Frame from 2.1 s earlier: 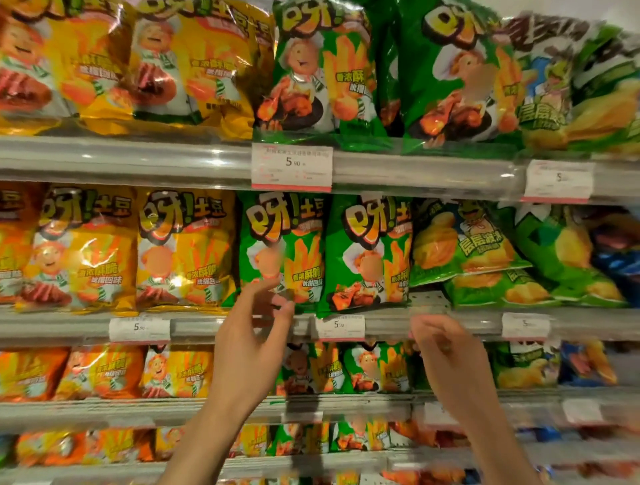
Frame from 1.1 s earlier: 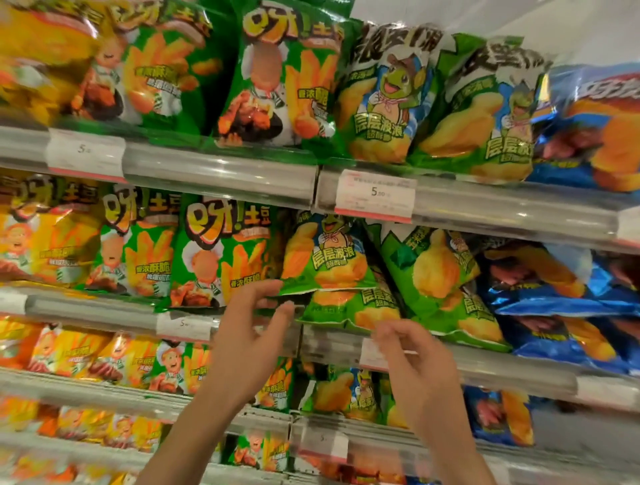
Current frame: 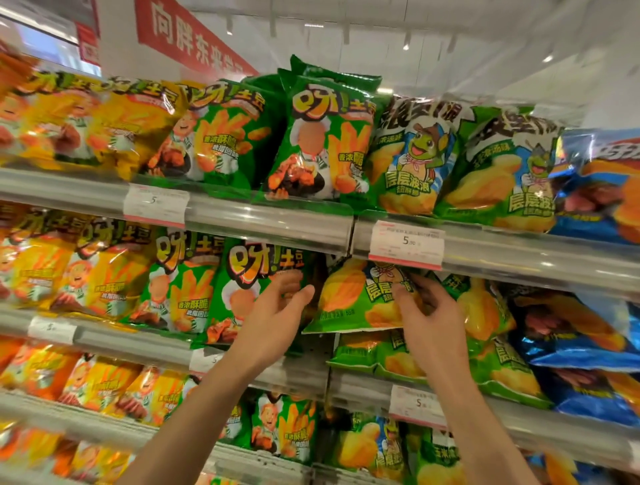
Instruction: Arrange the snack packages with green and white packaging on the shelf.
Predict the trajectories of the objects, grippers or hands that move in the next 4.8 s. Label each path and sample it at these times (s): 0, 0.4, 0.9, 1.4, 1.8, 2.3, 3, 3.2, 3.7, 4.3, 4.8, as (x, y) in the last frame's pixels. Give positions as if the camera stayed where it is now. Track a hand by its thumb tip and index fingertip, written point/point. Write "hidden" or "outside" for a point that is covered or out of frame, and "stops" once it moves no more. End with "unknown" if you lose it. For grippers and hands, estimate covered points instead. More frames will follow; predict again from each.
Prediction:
green and white frog chip bag: (362, 297) (367, 303) (370, 319) (361, 322) (339, 340) (285, 339) (282, 336) (282, 339) (284, 339) (356, 320) (367, 311)
green and white frog chip bag: (372, 355) (372, 355) (372, 355) (374, 344) (376, 335) (377, 325) (377, 302) (371, 301) (372, 298) hidden hidden
left hand: (308, 283)/(304, 268) (354, 292)/(331, 264) (349, 310)/(334, 275) (317, 301)/(294, 271) (314, 288)/(299, 267) (281, 303)/(245, 265) (278, 303)/(242, 266) (276, 305)/(241, 266) (282, 307)/(248, 268) (356, 278)/(327, 255) (354, 311)/(334, 276)
right hand: (398, 281)/(408, 269) (398, 298)/(407, 281) (427, 273)/(417, 271) (388, 294)/(406, 277) (372, 318)/(385, 284) (367, 306)/(381, 297) (355, 291)/(395, 265) (348, 297)/(381, 272) (358, 310)/(388, 277) (386, 303)/(412, 288) (390, 308)/(411, 291)

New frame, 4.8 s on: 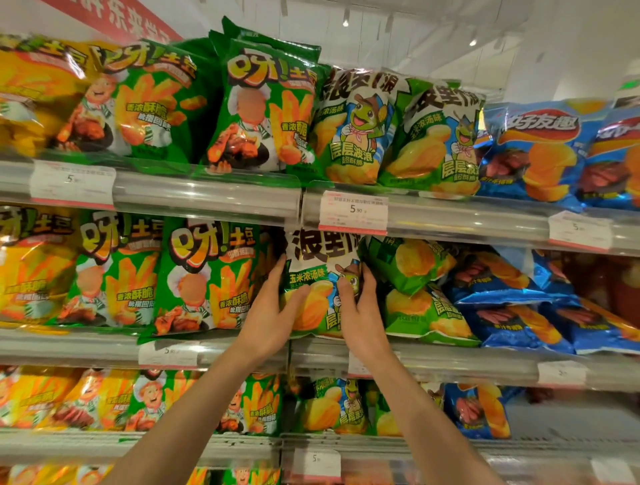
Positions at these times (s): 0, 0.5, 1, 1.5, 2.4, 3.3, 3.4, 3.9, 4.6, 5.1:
green and white frog chip bag: (410, 263) (410, 263) (410, 263) (410, 263) (420, 271) (447, 296) (450, 301) (431, 320) (355, 315) (354, 319)
green and white frog chip bag: (428, 315) (428, 315) (428, 315) (428, 315) (428, 315) hidden hidden hidden (408, 301) (416, 295)
left hand: (309, 283)/(287, 251) (297, 302)/(280, 266) (346, 335)/(340, 312) (428, 292)/(403, 263) (417, 286)/(406, 255) (453, 271)/(404, 256) (449, 282)/(400, 256) (433, 301)/(398, 268) (353, 285)/(312, 254) (350, 293)/(313, 259)
right hand: (343, 277)/(361, 260) (338, 312)/(356, 282) (455, 355)/(444, 341) (480, 306)/(470, 296) (432, 293)/(452, 246) (475, 349)/(495, 291) (489, 375)/(494, 297) (481, 320)/(463, 297) (386, 282)/(411, 260) (407, 269)/(419, 249)

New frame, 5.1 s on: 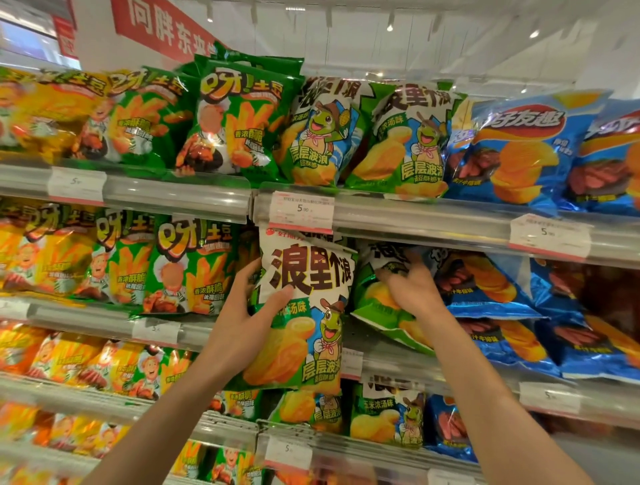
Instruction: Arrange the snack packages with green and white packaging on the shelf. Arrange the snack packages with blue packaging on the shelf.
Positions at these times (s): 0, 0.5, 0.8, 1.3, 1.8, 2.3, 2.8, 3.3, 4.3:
green and white frog chip bag: (282, 281) (282, 281) (282, 281) (282, 281) (282, 281) (293, 286) (295, 286) (288, 282) (288, 282)
green and white frog chip bag: (300, 312) (297, 310) (298, 308) (306, 311) (364, 299) (368, 296) (368, 291) stops
green and white frog chip bag: (390, 298) (381, 278) (378, 274) (380, 278) hidden hidden hidden hidden (459, 280)
left hand: (289, 286)/(265, 254) (287, 284)/(263, 251) (288, 284)/(265, 252) (292, 286)/(269, 254) (334, 277)/(317, 250) (305, 302)/(284, 264) (304, 303)/(286, 266) (288, 322)/(285, 308) (488, 334)/(479, 315)
right hand: (378, 270)/(398, 252) (365, 259)/(396, 237) (355, 279)/(399, 248) (376, 261)/(397, 248) (385, 264)/(400, 253) (349, 299)/(394, 262) (343, 302)/(388, 263) (386, 366)/(385, 362) (602, 358)/(595, 352)

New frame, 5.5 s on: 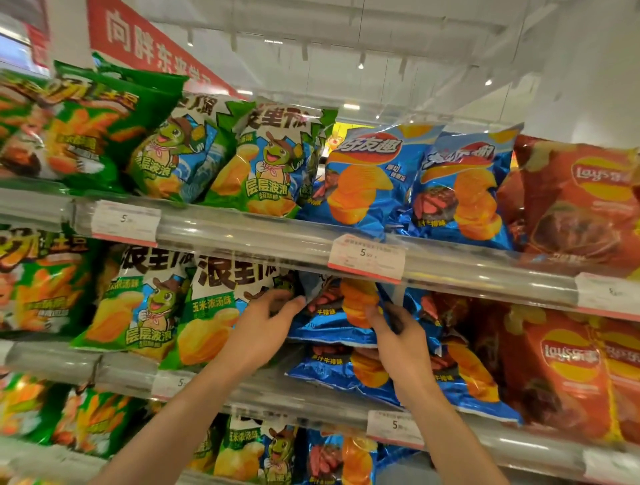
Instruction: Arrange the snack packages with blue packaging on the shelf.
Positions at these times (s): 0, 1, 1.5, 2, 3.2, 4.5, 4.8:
blue steak chip bag: (342, 312) (327, 358) (258, 344) (243, 339) (260, 347) (336, 331) (329, 331)
blue steak chip bag: (345, 370) (341, 349) (340, 340) (341, 316) (342, 319) hidden hidden
blue steak chip bag: (465, 378) (465, 378) (465, 378) (465, 378) (465, 378) (426, 370) (431, 370)
left hand: (301, 295)/(294, 291) (318, 315)/(288, 271) (252, 306)/(223, 253) (235, 301)/(205, 250) (257, 316)/(229, 263) (339, 337)/(335, 309) (400, 359)/(403, 346)
right hand: (371, 304)/(378, 299) (352, 332)/(361, 319) (314, 327)/(358, 314) (332, 307)/(362, 282) (341, 301)/(354, 298) (426, 348)/(430, 340) (430, 403)/(443, 349)

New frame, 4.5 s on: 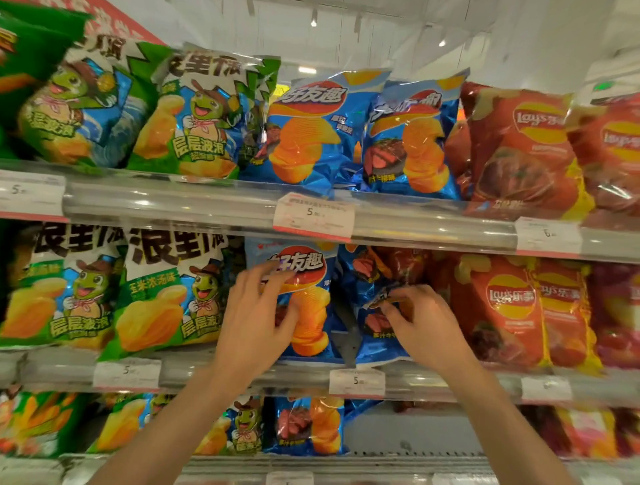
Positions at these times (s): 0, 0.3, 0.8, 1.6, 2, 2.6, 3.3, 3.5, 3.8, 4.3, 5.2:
blue steak chip bag: (385, 325) (398, 324) (425, 328) (425, 353) (444, 379) (362, 334) (314, 328) (316, 325) (310, 323) (311, 320) (369, 330)
blue steak chip bag: (362, 272) (362, 272) (362, 272) (362, 272) (362, 272) (364, 278) (366, 285) (375, 287) (386, 301) (376, 293) (392, 256)
left hand: (296, 303)/(290, 275) (358, 317)/(361, 304) (389, 302)/(372, 301) (386, 339)/(377, 313) (419, 322)/(378, 290) (340, 295)/(316, 250) (302, 290)/(281, 247) (300, 288)/(283, 246) (293, 289)/(276, 249) (294, 286)/(278, 247) (363, 299)/(338, 254)
right hand: (383, 304)/(387, 297) (388, 355)/(400, 304) (420, 329)/(419, 310) (440, 315)/(431, 322) (459, 343)/(454, 317) (392, 305)/(381, 289) (365, 286)/(380, 282) (385, 282)/(410, 279) (396, 298)/(415, 301) (368, 296)/(397, 261) (393, 304)/(392, 284)

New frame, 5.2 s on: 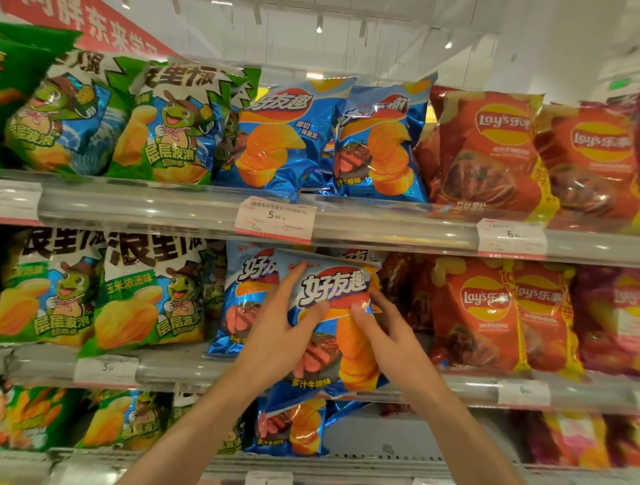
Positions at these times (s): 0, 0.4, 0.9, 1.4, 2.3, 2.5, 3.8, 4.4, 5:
blue steak chip bag: (330, 330) (353, 303) (353, 305) (352, 304) (371, 304) (364, 304) (369, 305) (374, 304) (377, 305)
left hand: (326, 300)/(305, 256) (305, 303)/(298, 271) (290, 333)/(291, 313) (303, 384)/(308, 370) (357, 299)/(346, 269) (358, 288)/(349, 258) (355, 272)/(334, 260) (358, 271)/(331, 249) (368, 282)/(353, 254)
right hand: (356, 305)/(363, 286) (377, 282)/(384, 276) (380, 322)/(388, 306) (432, 437)/(423, 431) (407, 312)/(397, 299) (380, 289)/(384, 266) (385, 278)/(387, 275) (396, 282)/(418, 266) (398, 287)/(414, 264)

